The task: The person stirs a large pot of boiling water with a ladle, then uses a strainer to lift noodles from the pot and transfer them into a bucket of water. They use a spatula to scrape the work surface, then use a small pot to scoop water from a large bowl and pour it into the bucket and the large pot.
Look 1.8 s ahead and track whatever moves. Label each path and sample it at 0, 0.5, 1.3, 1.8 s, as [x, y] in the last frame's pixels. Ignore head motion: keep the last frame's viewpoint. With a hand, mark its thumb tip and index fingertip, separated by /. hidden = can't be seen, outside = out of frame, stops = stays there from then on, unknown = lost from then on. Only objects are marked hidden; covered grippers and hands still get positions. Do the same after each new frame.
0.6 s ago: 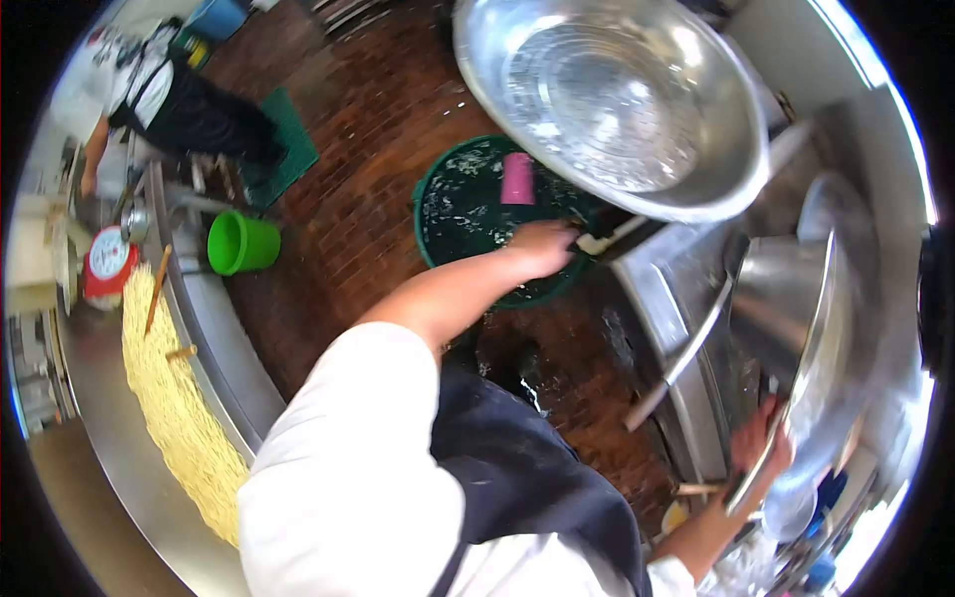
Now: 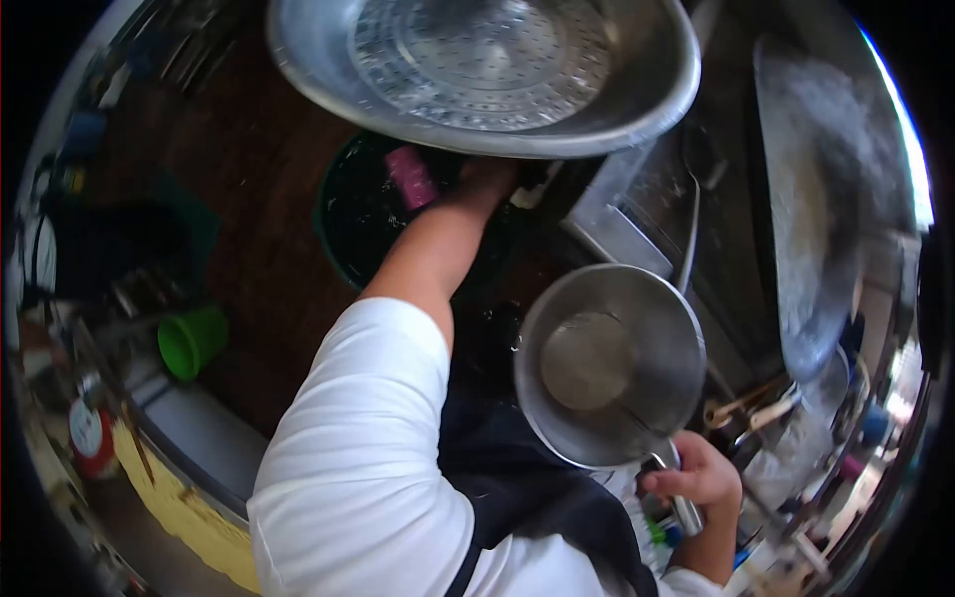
small steel pot with handle: [609, 366] [453, 230] [542, 282] [879, 146]
left hand: [518, 151]/[507, 139] [350, 348]/[348, 346] [530, 378]/[518, 376] [639, 345]/[625, 322]
right hand: [648, 490]/[637, 468] [481, 296]/[487, 281] [597, 420]/[589, 403] [866, 213]/[867, 231]

